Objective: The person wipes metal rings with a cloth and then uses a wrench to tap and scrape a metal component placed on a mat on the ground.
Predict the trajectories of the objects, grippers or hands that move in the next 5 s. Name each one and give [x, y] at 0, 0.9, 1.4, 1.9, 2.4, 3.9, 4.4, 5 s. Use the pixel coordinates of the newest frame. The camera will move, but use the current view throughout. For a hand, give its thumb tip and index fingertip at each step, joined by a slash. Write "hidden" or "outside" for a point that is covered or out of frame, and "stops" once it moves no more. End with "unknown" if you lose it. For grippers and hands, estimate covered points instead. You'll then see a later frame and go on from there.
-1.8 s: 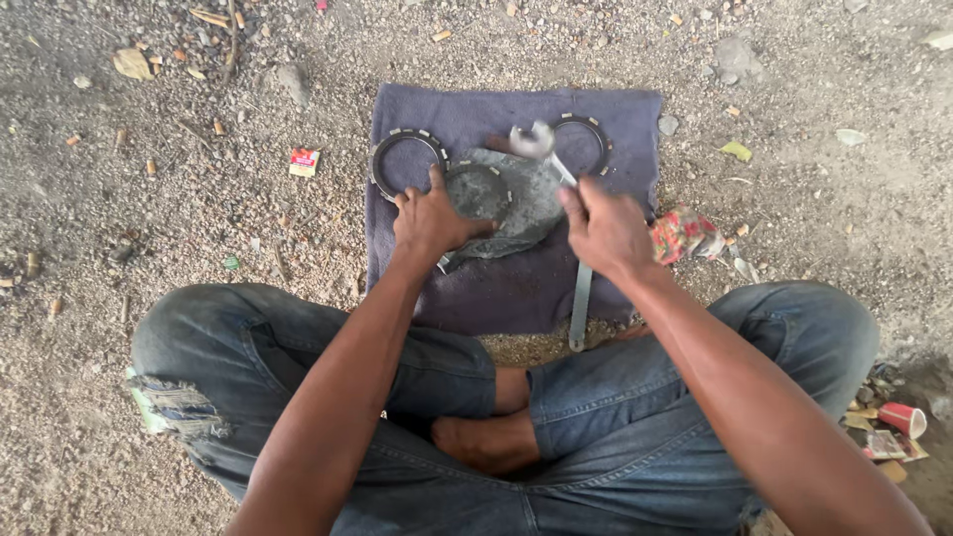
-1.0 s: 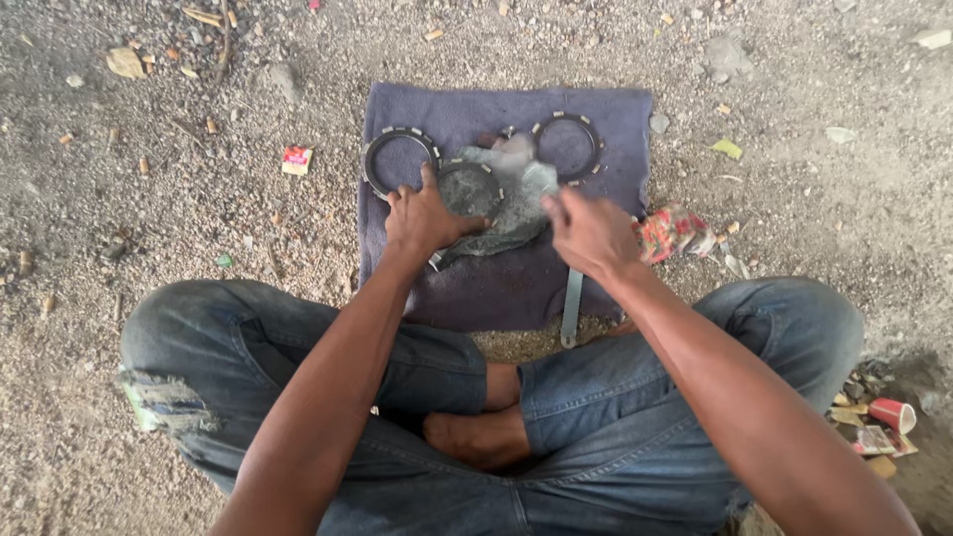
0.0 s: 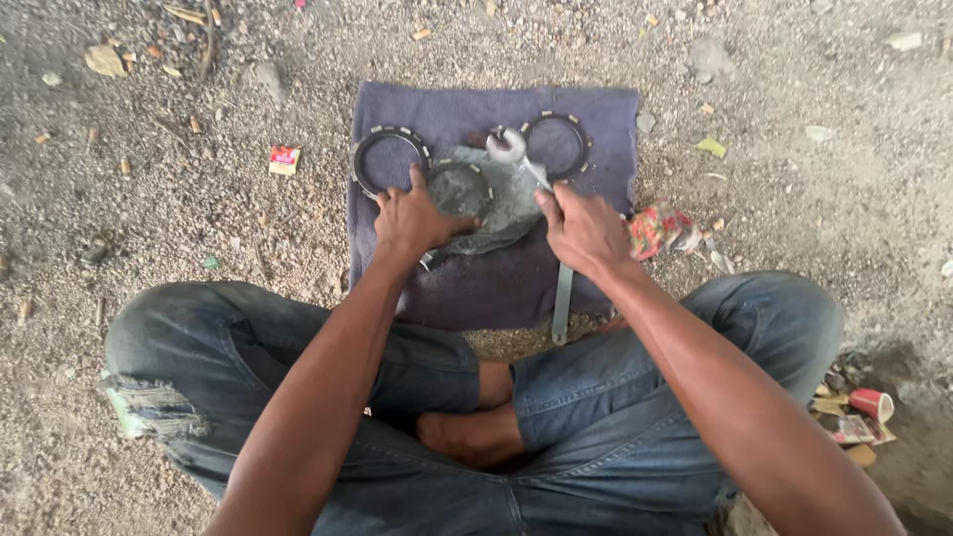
silver open-end wrench: [532, 171] [515, 210] [531, 175] [521, 205] [520, 205] [512, 221] [526, 199] [513, 223]
right hand: [539, 204]/[553, 212] [531, 225]/[548, 231] [540, 203]/[553, 210] [533, 218]/[547, 225] [536, 218]/[552, 225] [530, 240]/[545, 250] [539, 222]/[558, 244] [532, 241]/[552, 254]

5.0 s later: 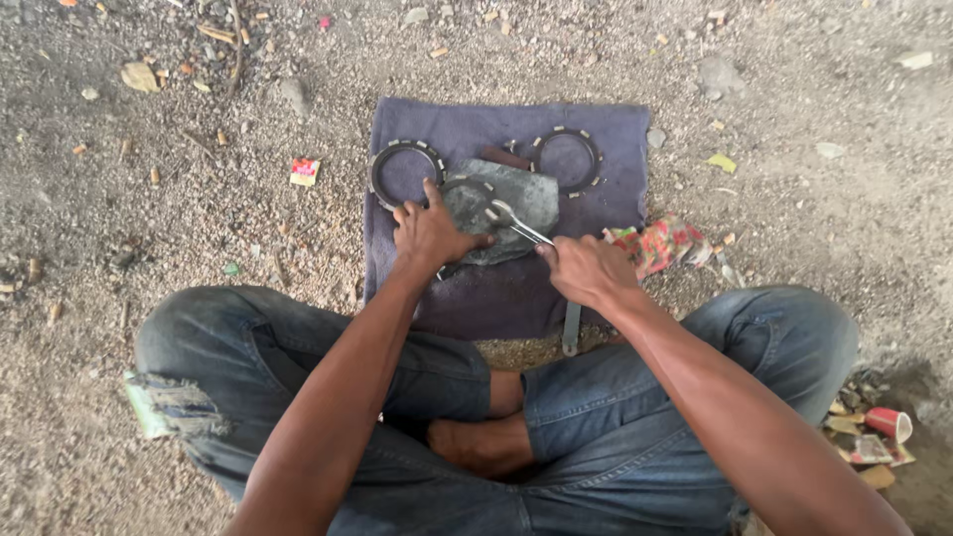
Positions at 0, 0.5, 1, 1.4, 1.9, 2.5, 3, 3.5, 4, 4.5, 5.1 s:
silver open-end wrench: [526, 229] [538, 200] [529, 218] [527, 222] [537, 192] [528, 216] [525, 205] [542, 177] [527, 208] [520, 214] [541, 184]
right hand: [544, 247]/[563, 260] [546, 231]/[566, 246] [543, 235]/[559, 245] [543, 237]/[554, 240] [550, 218]/[560, 226] [540, 231]/[552, 240] [546, 229]/[554, 237] [549, 215]/[559, 222] [540, 229]/[551, 236] [537, 235]/[546, 238] [544, 222]/[552, 226]

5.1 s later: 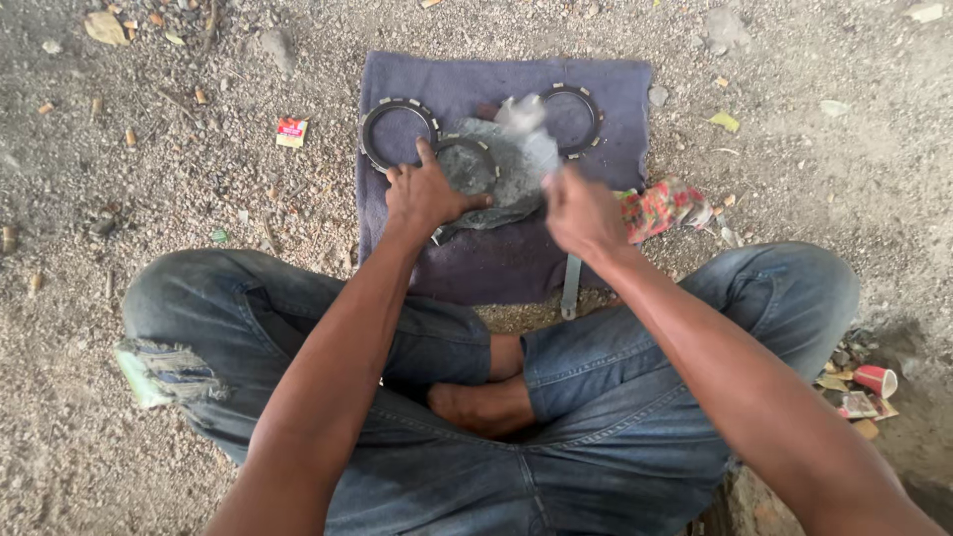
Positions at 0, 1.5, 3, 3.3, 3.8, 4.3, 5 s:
silver open-end wrench: [541, 149] [535, 147] [553, 149] [546, 135] [522, 188] stops
right hand: [543, 189]/[552, 193] [544, 182]/[555, 182] [551, 192]/[557, 186] [553, 180]/[558, 181] [533, 205]/[545, 213] stops

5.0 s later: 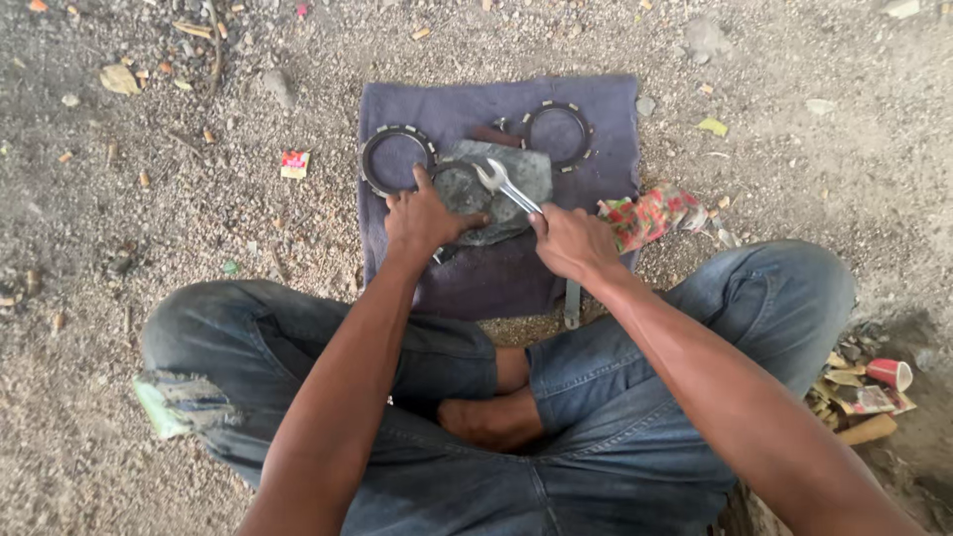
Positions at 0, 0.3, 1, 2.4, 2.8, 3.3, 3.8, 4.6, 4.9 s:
silver open-end wrench: [515, 195] [517, 199] [514, 199] [518, 200] [519, 202] [522, 175] [520, 201] [517, 195] [513, 207]

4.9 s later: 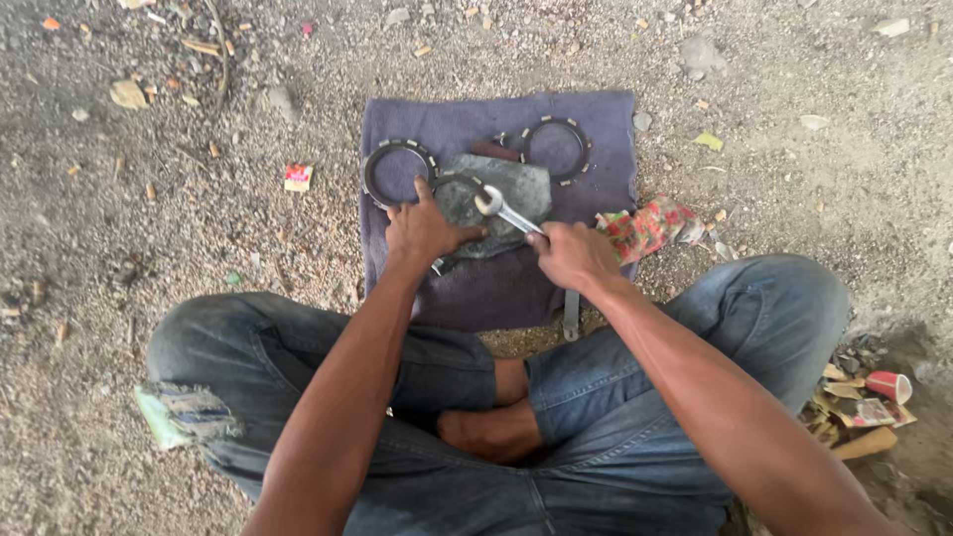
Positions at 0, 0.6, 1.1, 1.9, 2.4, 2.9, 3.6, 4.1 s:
silver open-end wrench: [514, 217] [524, 194] [518, 207] [529, 183] [517, 221] [518, 190] [528, 181] [517, 215]
right hand: [532, 230]/[542, 238] [534, 228]/[542, 229] [535, 229]/[549, 234] [538, 222]/[548, 222] [530, 235]/[540, 242] [531, 223]/[543, 232] [535, 216]/[548, 220] [530, 234]/[539, 235]

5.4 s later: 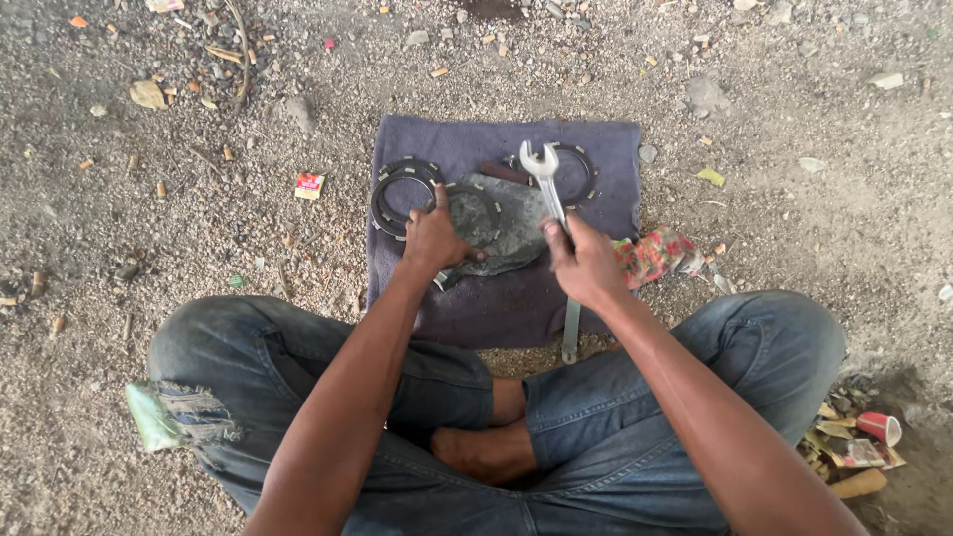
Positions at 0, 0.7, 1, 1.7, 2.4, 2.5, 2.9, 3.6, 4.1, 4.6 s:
silver open-end wrench: [549, 192] [527, 214] [532, 234] [524, 240] [531, 238] [530, 224] [537, 208] [538, 204] [526, 239] [523, 222]
right hand: [546, 233]/[551, 236] [546, 245]/[557, 253] [550, 257]/[562, 268] [542, 258]/[554, 274] [545, 258]/[559, 268] [550, 250]/[563, 261] [546, 245]/[558, 257] [546, 247]/[559, 260] [538, 257]/[551, 267] [540, 250]/[554, 260]

